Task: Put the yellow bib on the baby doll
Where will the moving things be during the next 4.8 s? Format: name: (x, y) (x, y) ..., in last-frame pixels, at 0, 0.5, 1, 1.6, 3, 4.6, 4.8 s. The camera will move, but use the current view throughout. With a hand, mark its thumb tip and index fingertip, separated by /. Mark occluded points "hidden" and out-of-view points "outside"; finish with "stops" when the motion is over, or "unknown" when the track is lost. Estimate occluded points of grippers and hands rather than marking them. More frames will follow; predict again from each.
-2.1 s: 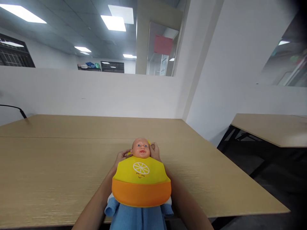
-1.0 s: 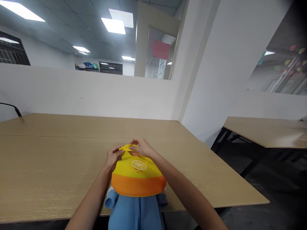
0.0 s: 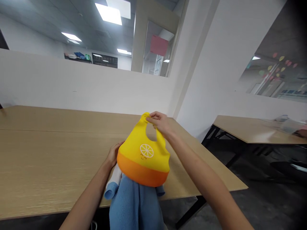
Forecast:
yellow and orange bib: (144, 155) (180, 140) (172, 143) hidden (174, 158) stops
right hand: (146, 118)/(150, 118) (177, 111)/(182, 111) (182, 119)/(185, 119) unknown

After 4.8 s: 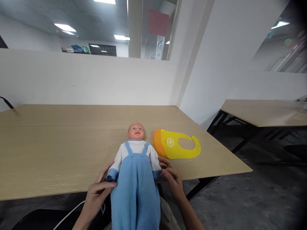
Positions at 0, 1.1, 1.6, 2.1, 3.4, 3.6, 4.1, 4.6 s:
baby doll in blue overalls: (135, 173) (135, 174) (137, 161) (137, 146) (136, 142) (136, 141) (134, 135) (134, 135)
left hand: (113, 182)/(116, 183) (145, 134)/(146, 130) (150, 127)/(144, 121) (143, 113)/(143, 112) unknown
right hand: (163, 169)/(160, 176) (144, 125)/(133, 130) (144, 117)/(133, 121) (142, 111)/(133, 114) (145, 114)/(143, 117) (148, 116)/(147, 119) (150, 156)/(148, 148) (139, 163)/(137, 159)

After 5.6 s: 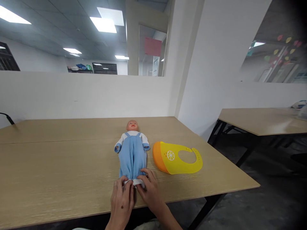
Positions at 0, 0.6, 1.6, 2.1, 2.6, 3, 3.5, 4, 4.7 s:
yellow and orange bib: (176, 158) (176, 158) (176, 158) (176, 158) (175, 158) (174, 156) (167, 171) (144, 191) (133, 143)
left hand: (130, 185)/(132, 181) (127, 188)/(131, 181) (124, 184)/(129, 174) (121, 184)/(122, 170) (121, 184)/(123, 170) (120, 185)/(125, 171) (120, 178)/(121, 172) (93, 198)/(110, 186) (124, 126)/(125, 129)
right hand: (139, 183)/(137, 180) (141, 184)/(137, 176) (139, 186)/(137, 177) (203, 161)/(203, 159) (195, 168)/(196, 168) (182, 156)/(182, 153) (178, 147)/(175, 148) (160, 153)/(155, 151) (142, 120)/(144, 124)

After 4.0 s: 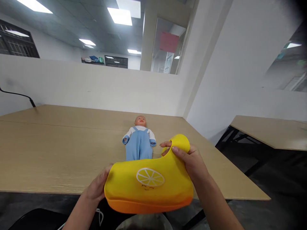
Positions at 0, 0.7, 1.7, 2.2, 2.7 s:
yellow and orange bib: (151, 182) (140, 137) stops
left hand: (107, 180)/(120, 172) (134, 120)/(134, 123) (133, 124)/(133, 125) stops
right hand: (172, 148)/(166, 146) (151, 116)/(153, 120) (146, 127)/(147, 126) (146, 125)/(148, 126) unknown

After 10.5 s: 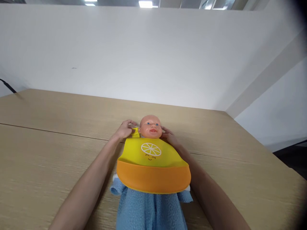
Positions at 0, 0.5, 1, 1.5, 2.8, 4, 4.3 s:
yellow and orange bib: (153, 162) (153, 162) (153, 162) (153, 162) (153, 162) (151, 156) (151, 155)
left hand: (135, 132)/(137, 125) (139, 131)/(138, 132) (138, 132)/(138, 134) (139, 134)/(137, 136) (136, 131)/(138, 124) (135, 139)/(139, 136) (135, 141)/(138, 139)
right hand: (158, 135)/(156, 126) (158, 135)/(156, 126) (158, 135)/(155, 126) (158, 135)/(155, 127) (158, 134)/(155, 127) (168, 143)/(164, 140) (169, 144)/(165, 140)

